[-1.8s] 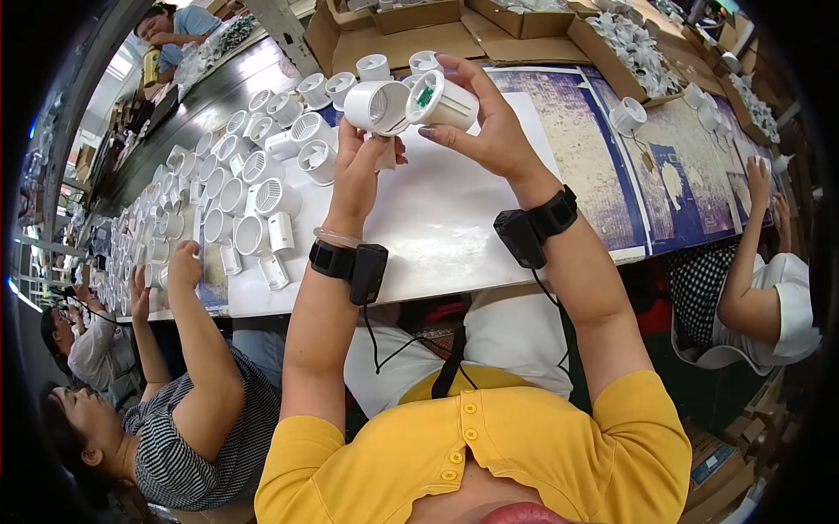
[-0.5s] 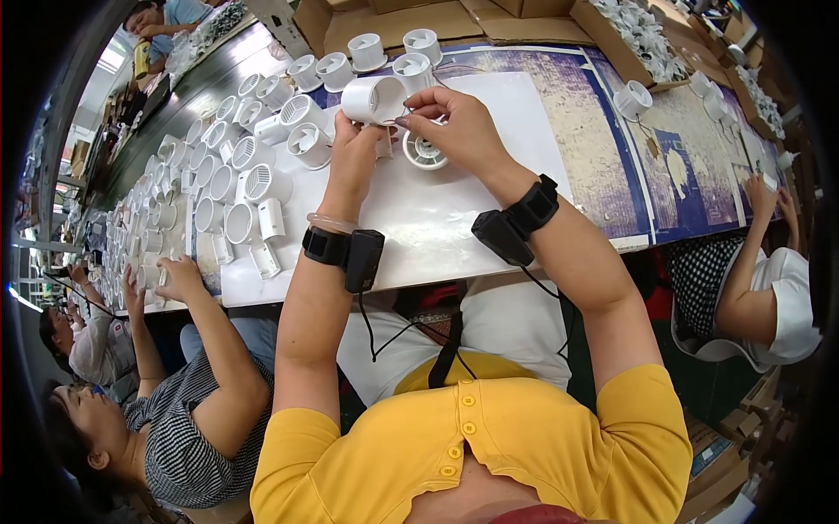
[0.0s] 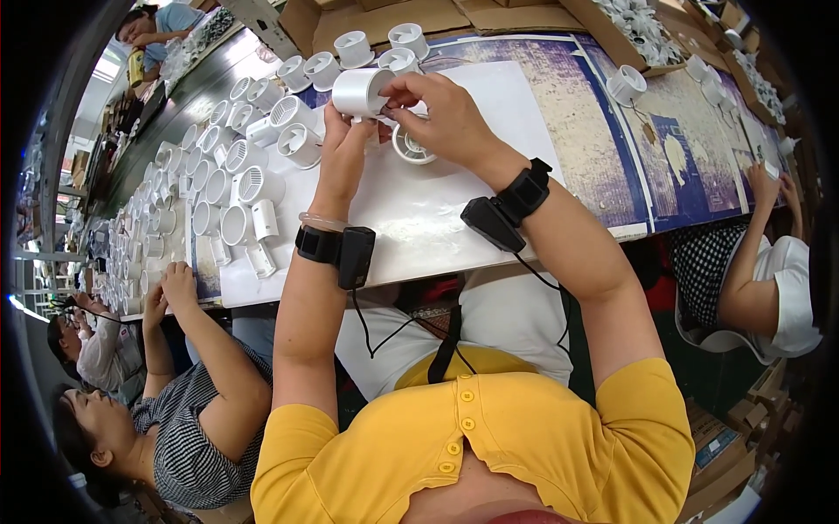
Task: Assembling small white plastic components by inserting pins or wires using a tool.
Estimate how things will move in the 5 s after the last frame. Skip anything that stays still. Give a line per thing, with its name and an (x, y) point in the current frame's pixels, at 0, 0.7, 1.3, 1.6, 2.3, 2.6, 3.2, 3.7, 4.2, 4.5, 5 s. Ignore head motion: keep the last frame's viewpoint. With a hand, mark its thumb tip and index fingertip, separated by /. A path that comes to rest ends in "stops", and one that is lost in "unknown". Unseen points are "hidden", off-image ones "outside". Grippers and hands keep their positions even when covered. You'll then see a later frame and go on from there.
white fan housing with grille and handle: (362, 94) (370, 96) (379, 96) (378, 97) (386, 101) (391, 97) (394, 99) (398, 99) (391, 99) (376, 90) (370, 94)
white fan motor insert with wires: (414, 141) (414, 141) (414, 141) (414, 141) (414, 141) (414, 141) (414, 141) (414, 141) (414, 141) (414, 141) (415, 92)
left hand: (369, 118)/(356, 94) (370, 122)/(372, 97) (377, 118)/(375, 94) (373, 122)/(375, 93) (368, 122)/(379, 96) (377, 116)/(386, 97) (383, 119)/(393, 101) (383, 124)/(392, 102) (381, 120)/(385, 95) (366, 117)/(371, 90) (368, 116)/(362, 94)
right hand: (391, 112)/(388, 97) (397, 109)/(391, 99) (394, 113)/(393, 103) (396, 113)/(391, 104) (396, 124)/(388, 116) (408, 115)/(396, 106) (411, 122)/(398, 110) (413, 124)/(403, 113) (410, 125)/(403, 111) (404, 106)/(400, 79) (412, 103)/(411, 62)

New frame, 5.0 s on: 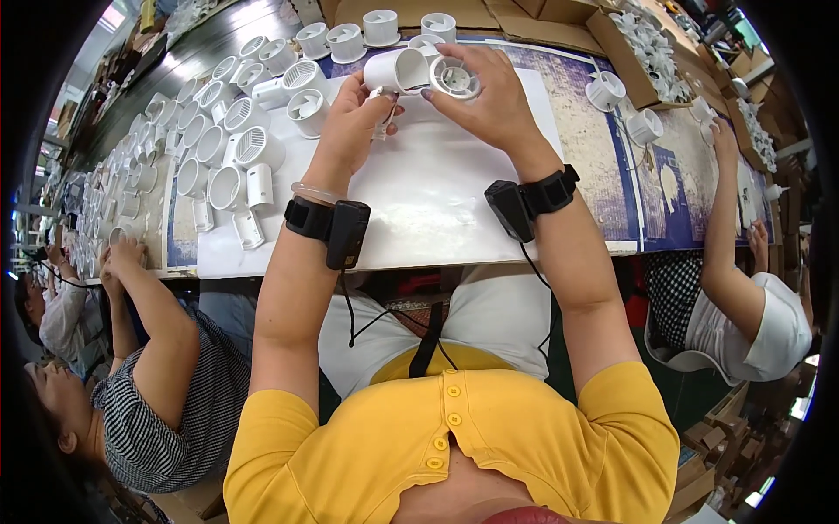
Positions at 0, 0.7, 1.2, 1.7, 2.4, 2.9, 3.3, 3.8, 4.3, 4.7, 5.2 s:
white fan housing with grille and handle: (395, 73) (430, 106) (436, 105) (431, 106) (436, 108) (440, 118) (447, 107) (449, 112) (450, 117) (453, 122) (433, 128)
white fan motor insert with wires: (454, 79) (457, 72) (454, 66) (437, 68) (428, 71) (437, 83) (436, 81) (439, 84) (446, 96) (454, 102) (438, 98)
left hand: (390, 95)/(384, 72) (419, 116)/(404, 91) (419, 121)/(409, 109) (418, 124)/(409, 119) (420, 125)/(414, 122) (420, 133)/(413, 131) (434, 127)/(425, 123) (433, 125)/(428, 122) (431, 132)/(425, 129) (427, 144)/(423, 138) (381, 67)/(426, 81)
right hand: (438, 91)/(446, 51) (439, 95)/(433, 59) (437, 96)/(440, 56) (432, 100)/(442, 53) (433, 101)/(435, 55) (441, 102)/(440, 52) (455, 92)/(444, 52) (447, 100)/(439, 55) (448, 111)/(430, 67) (456, 125)/(435, 85) (447, 115)/(412, 84)

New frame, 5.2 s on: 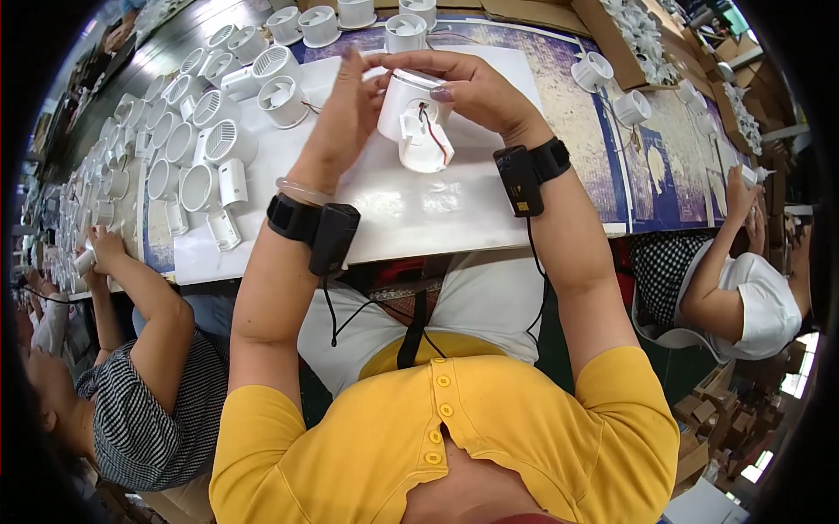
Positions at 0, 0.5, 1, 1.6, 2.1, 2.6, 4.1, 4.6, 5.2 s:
white fan housing with grille and handle: (412, 111) (398, 118) (398, 123) (382, 101) (377, 99) (405, 105) (398, 92) (400, 93) (415, 107)
white fan motor insert with wires: (418, 80) hidden hidden (380, 70) (374, 76) (394, 77) hidden hidden (431, 86)
left hand: (354, 49)/(403, 62) (357, 52)/(413, 78) (350, 55)/(413, 83) (351, 49)/(358, 54) (366, 56)/(355, 53) (370, 66)/(391, 64) (412, 117)/(412, 63) (411, 116)/(413, 62) (420, 132)/(426, 73)
right hand: (426, 97)/(387, 65) (387, 82)/(372, 73) (388, 83)/(370, 79) (408, 88)/(402, 80) (399, 106)/(412, 107) (422, 70)/(422, 89) (437, 75)/(412, 67) (434, 89)/(416, 75) (442, 29)/(414, 34)

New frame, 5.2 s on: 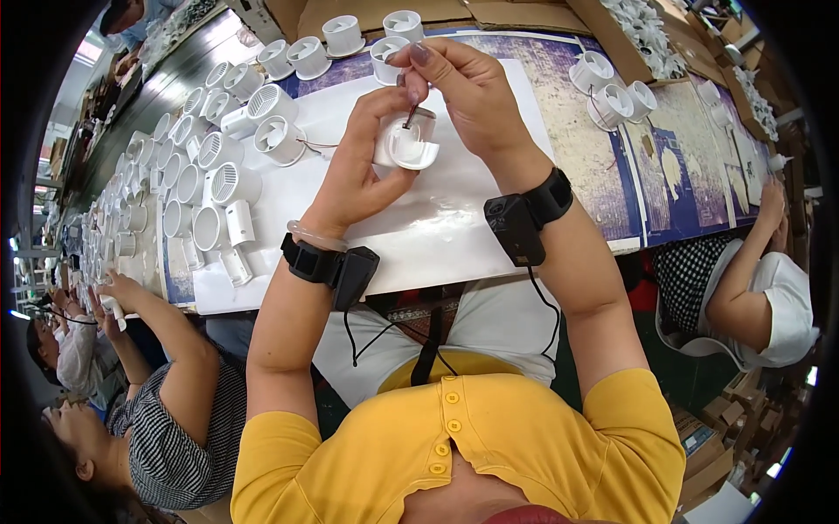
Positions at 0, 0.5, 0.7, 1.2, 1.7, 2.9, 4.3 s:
white fan housing with grille and handle: (405, 139) (415, 144) (410, 140) (405, 141) (386, 126) (408, 140) (401, 129)
white fan motor insert with wires: (419, 115) (431, 118) (426, 117) (415, 112) (385, 98) hidden (410, 102)
left hand: (414, 164)/(413, 102) (434, 170)/(416, 100) (436, 167)/(407, 101) (431, 161)/(400, 105) (420, 145)/(374, 87) (433, 154)/(391, 95) (435, 150)/(382, 84)
right hand: (416, 58)/(390, 66) (421, 46)/(390, 55) (421, 53)/(389, 64) (430, 46)/(396, 59) (408, 80)/(380, 79) (397, 84)/(388, 78) (444, 39)/(405, 43)

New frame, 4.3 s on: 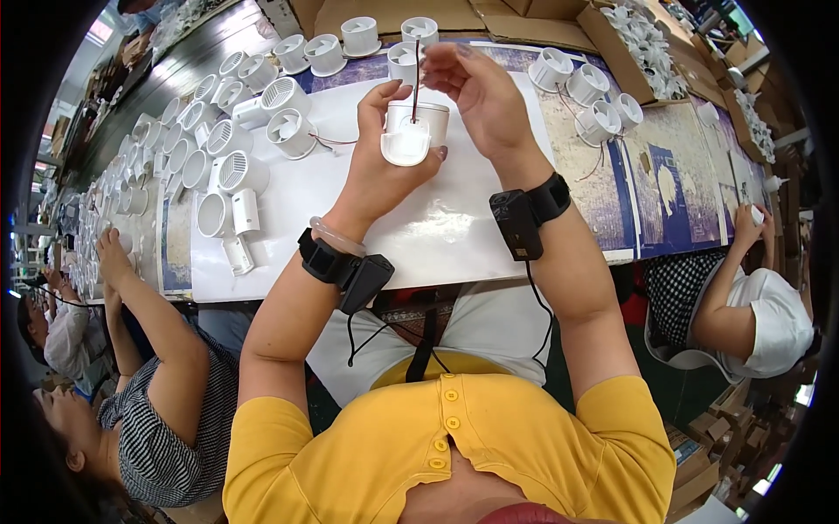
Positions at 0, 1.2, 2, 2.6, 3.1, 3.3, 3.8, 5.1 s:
white fan housing with grille and handle: (414, 131) (421, 139) (404, 112) (411, 117) (437, 112) (420, 102) (409, 108) (402, 93)
white fan motor insert with wires: (425, 106) hidden hidden hidden hidden hidden hidden (399, 62)
left hand: (445, 154)/(400, 86) (452, 164)/(394, 77) (427, 134)/(379, 75) (386, 106)/(391, 76) (452, 152)/(413, 76) (438, 135)/(393, 70) (429, 136)/(385, 71) (372, 73)/(391, 58)
right hand: (465, 48)/(426, 49) (407, 94)/(390, 102) (429, 81)/(407, 72) (439, 75)/(412, 77) (480, 56)/(430, 71) (492, 53)/(444, 56) (442, 75)/(420, 70) (430, 63)/(418, 49)

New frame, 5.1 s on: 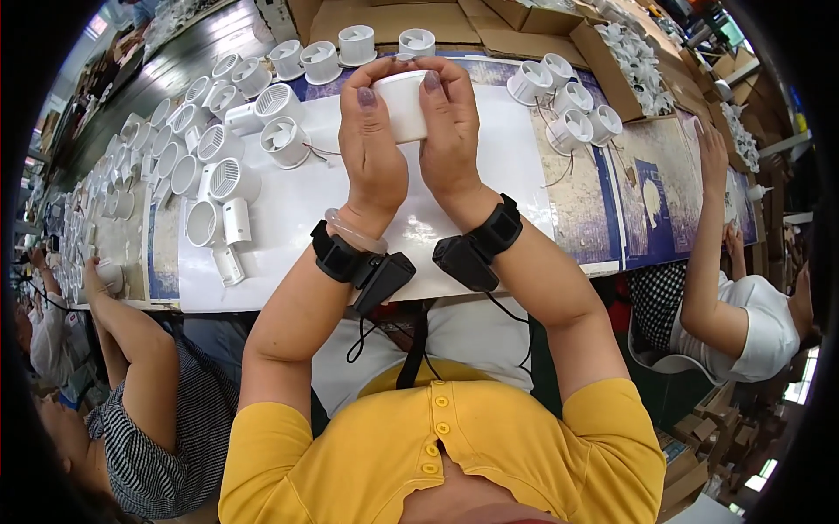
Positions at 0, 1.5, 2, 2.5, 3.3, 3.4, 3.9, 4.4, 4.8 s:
white fan housing with grille and handle: (402, 109) (412, 108) (430, 103) (429, 109) (433, 107) (425, 114) (400, 134) (151, 226) (155, 237)
white fan motor insert with wires: (401, 77) (423, 77) hidden hidden hidden hidden (399, 109) (140, 222) (148, 229)
left hand: (375, 87)/(393, 72) (453, 112)/(410, 62) (393, 85)/(407, 61) (403, 91)/(411, 73) (376, 81)/(412, 69) (389, 92)/(409, 77) (404, 175)/(372, 132) (161, 230)/(150, 237) (191, 242)/(155, 243)
right hand: (433, 80)/(421, 65) (467, 70)/(435, 67) (481, 60)/(434, 51) (474, 69)/(432, 63) (464, 66)/(457, 59) (450, 69)/(446, 59) (403, 111)/(391, 77) (431, 83)/(401, 65) (419, 96)/(395, 81)

